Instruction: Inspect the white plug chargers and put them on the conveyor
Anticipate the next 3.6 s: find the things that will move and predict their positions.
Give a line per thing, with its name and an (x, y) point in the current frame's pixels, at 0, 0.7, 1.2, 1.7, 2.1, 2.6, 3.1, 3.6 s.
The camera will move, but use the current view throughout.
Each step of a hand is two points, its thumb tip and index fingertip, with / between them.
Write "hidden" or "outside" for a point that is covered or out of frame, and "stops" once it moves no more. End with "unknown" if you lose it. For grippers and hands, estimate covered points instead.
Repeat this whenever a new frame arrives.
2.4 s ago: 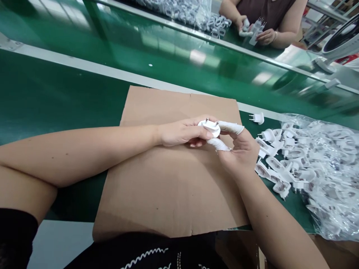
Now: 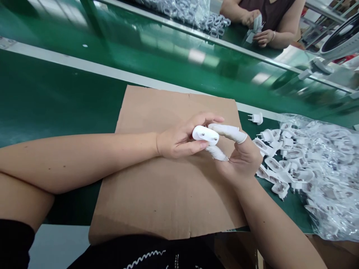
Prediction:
white two-pin charger: (205, 135) (206, 134) (206, 133) (207, 137) (205, 139) (206, 143) (199, 145) (218, 121)
left hand: (210, 151)/(226, 124) (207, 150)/(224, 127) (207, 148)/(221, 133) (213, 146)/(225, 139) (213, 155)/(232, 122) (205, 162)/(233, 129) (209, 139)/(223, 128) (225, 138)/(225, 127)
right hand: (209, 146)/(215, 128) (206, 146)/(216, 128) (206, 146)/(215, 128) (211, 145)/(218, 129) (208, 145)/(221, 129) (212, 145)/(221, 132) (211, 144)/(204, 137) (219, 130)/(221, 118)

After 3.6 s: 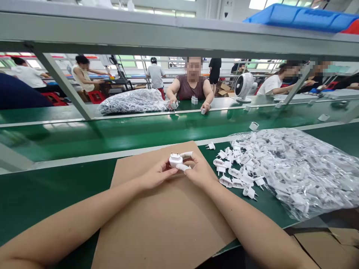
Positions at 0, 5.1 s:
white two-pin charger: (176, 160) (54, 149)
right hand: (179, 165)/(179, 157) (198, 162)/(195, 154)

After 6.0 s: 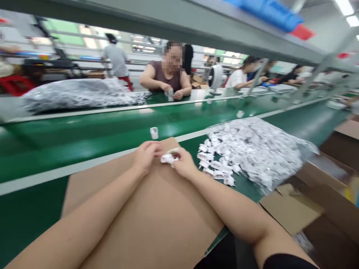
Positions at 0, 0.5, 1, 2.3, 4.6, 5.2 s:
white charger body: (154, 133) (146, 129) (152, 178) (142, 188) (139, 189) (142, 192)
white two-pin plug cap: (167, 158) (158, 157) (165, 157) (162, 175) (167, 191) (168, 179)
left hand: (163, 140)/(159, 143) (153, 132)/(144, 136) (157, 184)/(154, 184) (158, 187)/(156, 186) (140, 201)/(144, 177) (127, 185)/(151, 196)
right hand: (168, 160)/(167, 154) (163, 162)/(164, 153) (164, 165)/(161, 156) (159, 177)/(149, 175) unknown

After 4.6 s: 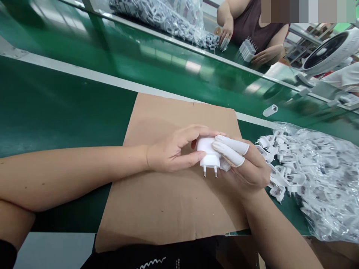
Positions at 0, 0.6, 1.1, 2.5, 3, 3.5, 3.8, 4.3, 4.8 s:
white charger body: (208, 146) (205, 150) (206, 156) (185, 117) (167, 95) (144, 65) stops
white two-pin plug cap: (210, 161) (216, 150) (213, 142) (180, 107) (163, 85) (139, 55) stops
white charger body: (270, 111) (270, 111) (270, 111) (270, 111) (270, 111) (270, 111) (267, 89) (241, 150) (204, 149)
left hand: (203, 158)/(224, 139) (208, 136)/(210, 159) (210, 144)/(197, 164) (195, 122)/(189, 115) unknown

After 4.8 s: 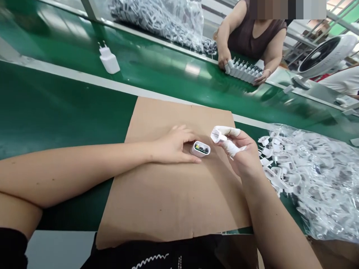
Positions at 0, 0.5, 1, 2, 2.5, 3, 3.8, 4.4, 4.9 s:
white charger body: (200, 149) (195, 148) (194, 149) (193, 149) (193, 148) (198, 149) (198, 156) (197, 142) (174, 88)
white two-pin plug cap: (217, 135) (201, 147) (199, 147) (198, 148) (199, 146) (205, 155) (201, 167) (205, 136) (175, 79)
left hand: (202, 161)/(202, 148) (203, 158)/(200, 151) (203, 158)/(197, 152) (203, 157)/(198, 152) (202, 155)/(199, 151) (197, 147)/(203, 141) (194, 160)/(207, 149) (194, 147)/(198, 144) (174, 95)/(171, 85)
right hand: (219, 140)/(221, 133) (206, 150)/(206, 142) (205, 148)/(205, 139) (205, 149)/(203, 145) (202, 149)/(203, 135) (203, 154)/(203, 136) (202, 156)/(204, 146) (200, 144)/(201, 133) (198, 145)/(199, 133)

